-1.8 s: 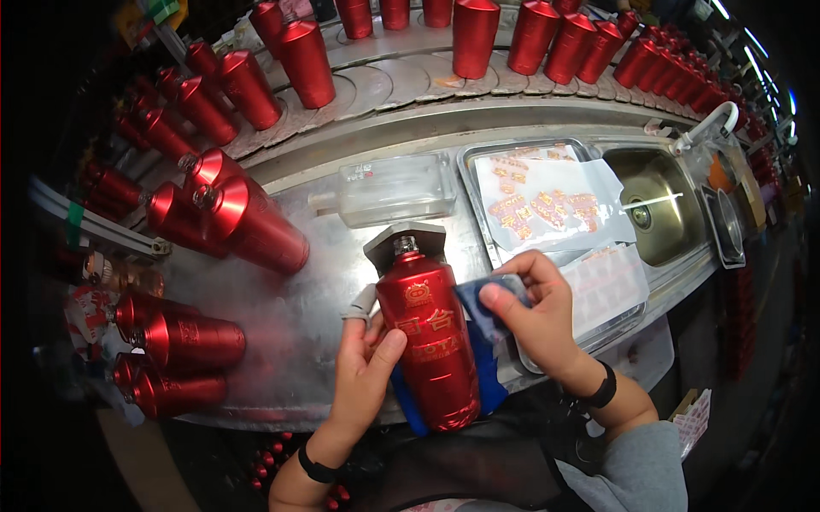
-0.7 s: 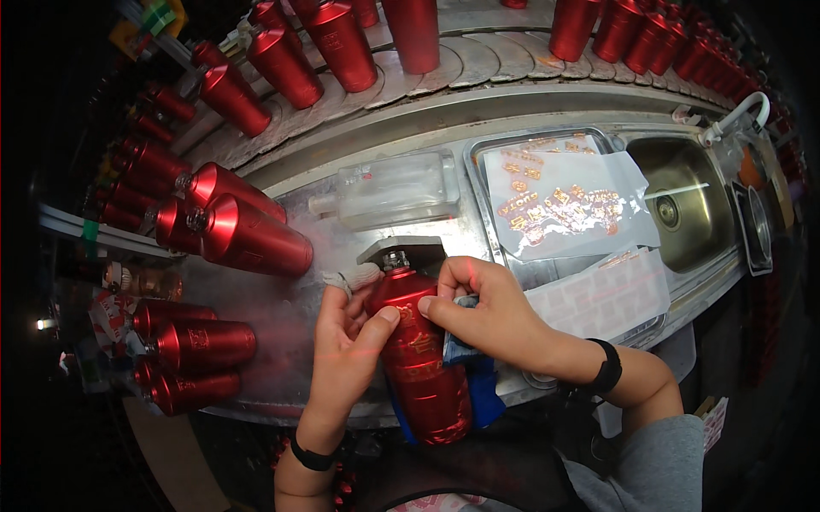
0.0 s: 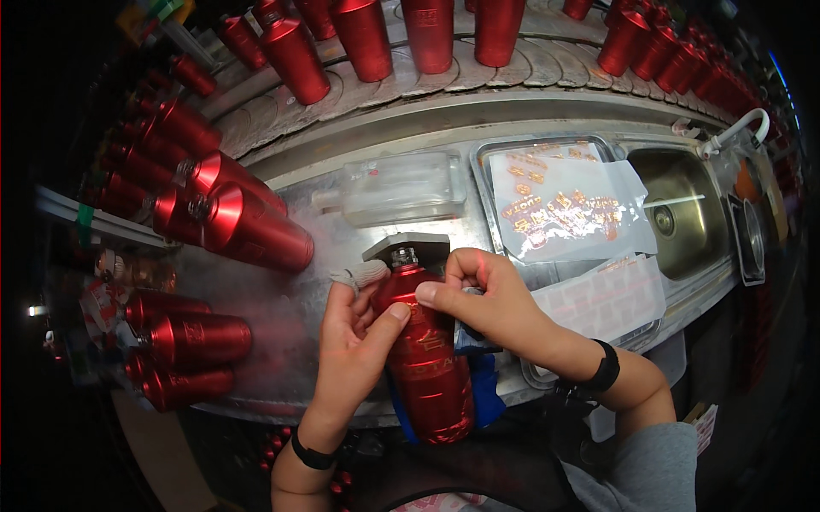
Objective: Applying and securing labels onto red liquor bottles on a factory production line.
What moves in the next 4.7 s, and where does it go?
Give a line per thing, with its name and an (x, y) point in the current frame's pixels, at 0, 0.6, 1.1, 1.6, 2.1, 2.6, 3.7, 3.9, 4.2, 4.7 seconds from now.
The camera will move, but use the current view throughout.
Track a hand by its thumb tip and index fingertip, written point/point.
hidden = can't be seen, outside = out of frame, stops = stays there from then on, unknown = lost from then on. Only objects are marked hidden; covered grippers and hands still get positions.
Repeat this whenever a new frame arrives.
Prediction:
red liquor bottle with gold lettering: (423, 352) (410, 351) (394, 344) (372, 349) (398, 350) (429, 394) (374, 402) (374, 402) (383, 388) (400, 371)
small blue squeegee: (470, 337) (460, 333) (459, 326) (478, 316) (497, 328) (491, 317) (362, 357) (390, 404) (459, 350) (480, 354)
left hand: (402, 306)/(380, 263) (394, 302)/(377, 262) (383, 293)/(375, 259) (401, 331)/(403, 290) (429, 371)/(435, 335) (409, 365)/(412, 327) (358, 387)/(356, 345) (371, 392)/(369, 349) (388, 381)/(384, 333) (396, 329)/(377, 279)
right hand: (421, 296)/(456, 298) (417, 300)/(452, 298) (414, 291)/(443, 293) (461, 274)/(467, 290) (489, 298)/(488, 293) (477, 319)/(491, 290) (383, 376)/(358, 373) (421, 424)/(400, 423) (454, 364)/(466, 348) (477, 345)/(494, 327)

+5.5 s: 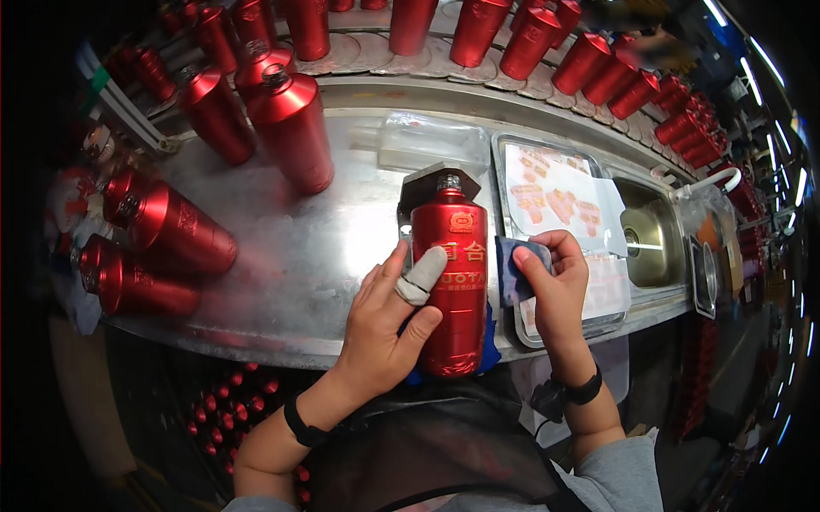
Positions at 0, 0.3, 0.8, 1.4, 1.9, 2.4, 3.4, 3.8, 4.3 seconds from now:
red liquor bottle with gold lettering: (452, 279) (455, 279) (472, 273) (471, 273) (464, 279) (474, 290) (471, 285) (470, 280) (456, 287)
small blue squeegee: (520, 268) (522, 275) hidden hidden hidden (689, 392) (613, 288) (619, 287) hidden
white cover paper sheet: (601, 287) (601, 287) (601, 287) (598, 281) (585, 291) (661, 376) hidden hidden hidden
left hand: (435, 304)/(430, 251) (418, 287)/(414, 239) (453, 350)/(403, 258) (449, 348)/(402, 258) (443, 350)/(402, 262) (435, 340)/(403, 261) (436, 344)/(396, 266) stops
right hand: (511, 254)/(525, 242) (524, 258)/(531, 249) (548, 288)/(557, 279) (529, 280)/(526, 260) (601, 278)/(603, 272) (716, 376)/(717, 379) (609, 259)/(620, 258) (618, 252)/(625, 258) (524, 320)/(529, 318)

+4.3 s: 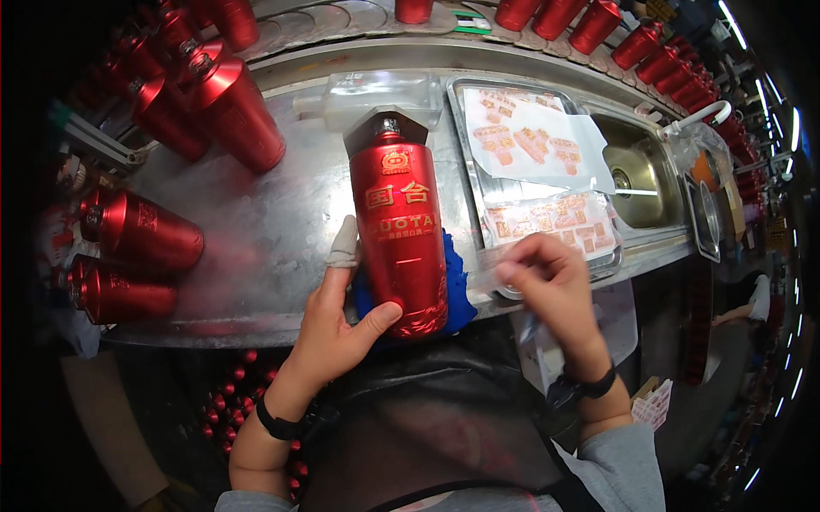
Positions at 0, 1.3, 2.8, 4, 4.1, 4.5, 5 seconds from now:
small blue squeegee: hidden (609, 252) (465, 309) hidden hidden hidden hidden
small square gold decal: hidden (598, 203) (404, 277) (416, 276) stops
left hand: (399, 307)/(351, 222) (375, 293)/(346, 233) (406, 299)/(360, 222) stops
right hand: (501, 271)/(507, 268) (606, 198)/(605, 198) (424, 295)/(433, 276) (427, 293)/(455, 257) (428, 294)/(455, 258) (428, 299)/(456, 260) (423, 282)/(459, 259)

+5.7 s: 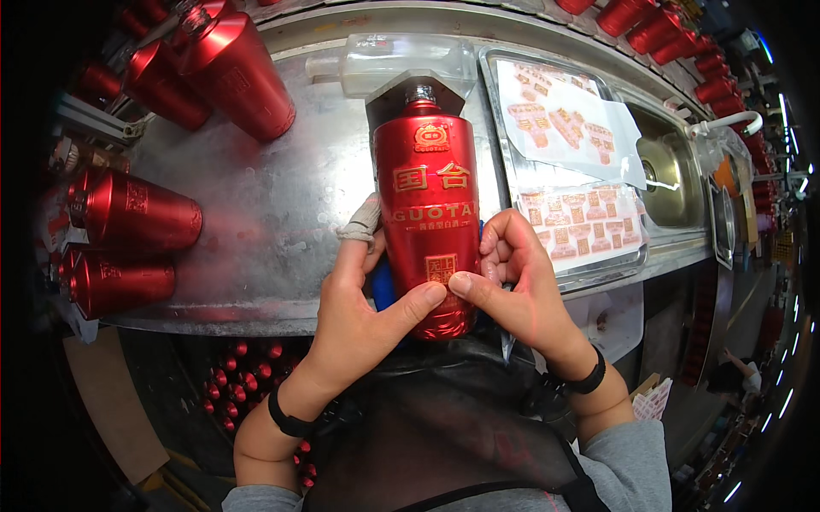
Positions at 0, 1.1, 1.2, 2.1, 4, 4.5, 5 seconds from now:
left hand: (442, 287)/(379, 196) (436, 280)/(381, 194) (438, 268)/(390, 186) (433, 302)/(384, 206) (439, 279)/(382, 184) (435, 261)/(388, 181) (435, 264)/(386, 183)
right hand: (449, 277)/(487, 253) (443, 269)/(488, 253) (448, 268)/(492, 252) (455, 293)/(486, 262) (452, 269)/(490, 253) stops

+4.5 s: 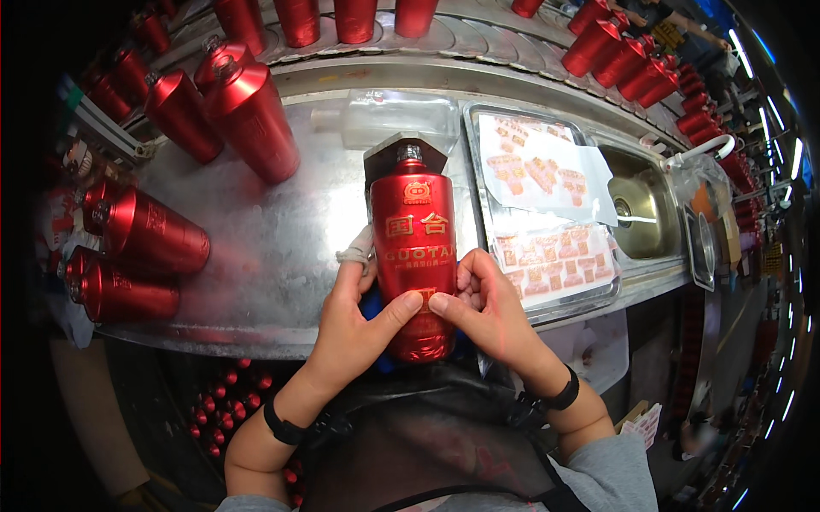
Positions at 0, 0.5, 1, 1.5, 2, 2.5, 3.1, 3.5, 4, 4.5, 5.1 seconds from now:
red liquor bottle with gold lettering: (416, 256) (416, 256) (419, 255) (413, 249) (399, 223) (413, 236) (408, 250) (414, 259) (419, 249) (416, 256) (414, 255)
small blue squeegee: hidden hidden hidden hidden (433, 297) (429, 301) (469, 327) (481, 297) (463, 357) (462, 300) (451, 371)
left hand: (420, 294)/(382, 226) (420, 296)/(379, 227) (427, 303)/(380, 228) (405, 282)/(383, 234) (382, 300)/(369, 257) (400, 326)/(387, 260) (402, 355)/(406, 322) (385, 346)/(380, 296) (431, 338)/(440, 298) (398, 365)/(401, 318) (397, 355)/(403, 307)
right hand: (432, 299)/(464, 288) (430, 300)/(466, 287) (434, 303)/(465, 287) (436, 270)/(452, 278) (425, 311)/(437, 277) (439, 328)/(437, 319) (461, 327)/(477, 306) (479, 298)/(495, 284) (474, 367)/(466, 360) (461, 297)/(470, 280) (456, 371)/(449, 367)

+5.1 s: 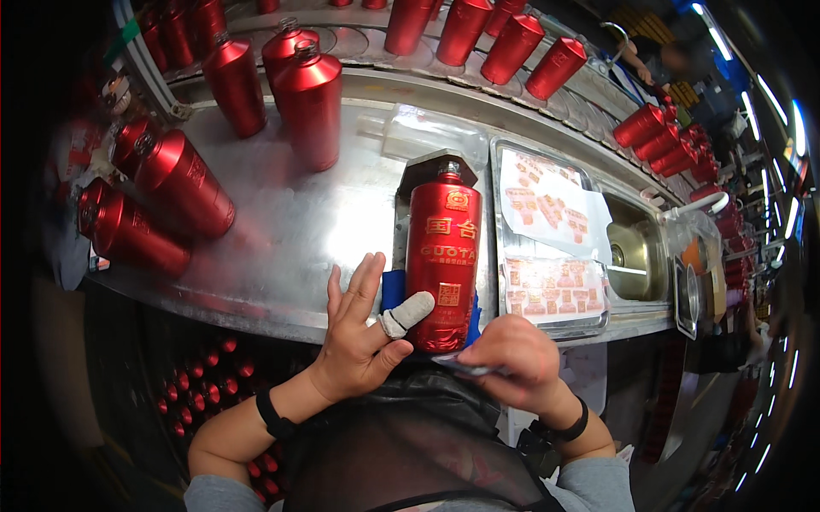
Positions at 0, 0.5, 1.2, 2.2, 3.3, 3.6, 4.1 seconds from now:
red liquor bottle with gold lettering: (443, 256) (445, 258) (441, 261) (220, 489) (356, 470) (350, 474) hidden
small blue squeegee: (464, 364) (506, 275) hidden hidden hidden hidden hidden
left hand: (415, 345)/(424, 303) (433, 301)/(432, 253) (394, 158)/(406, 174) (224, 498)/(212, 496) (356, 470)/(354, 475) (347, 470)/(342, 472) (205, 370)/(190, 358)
right hand: (466, 366)/(464, 358) (507, 266)/(514, 261) (500, 319)/(502, 302) (327, 388)/(252, 347) (337, 330)/(291, 297) (336, 362)/(296, 319) (350, 377)/(332, 319)

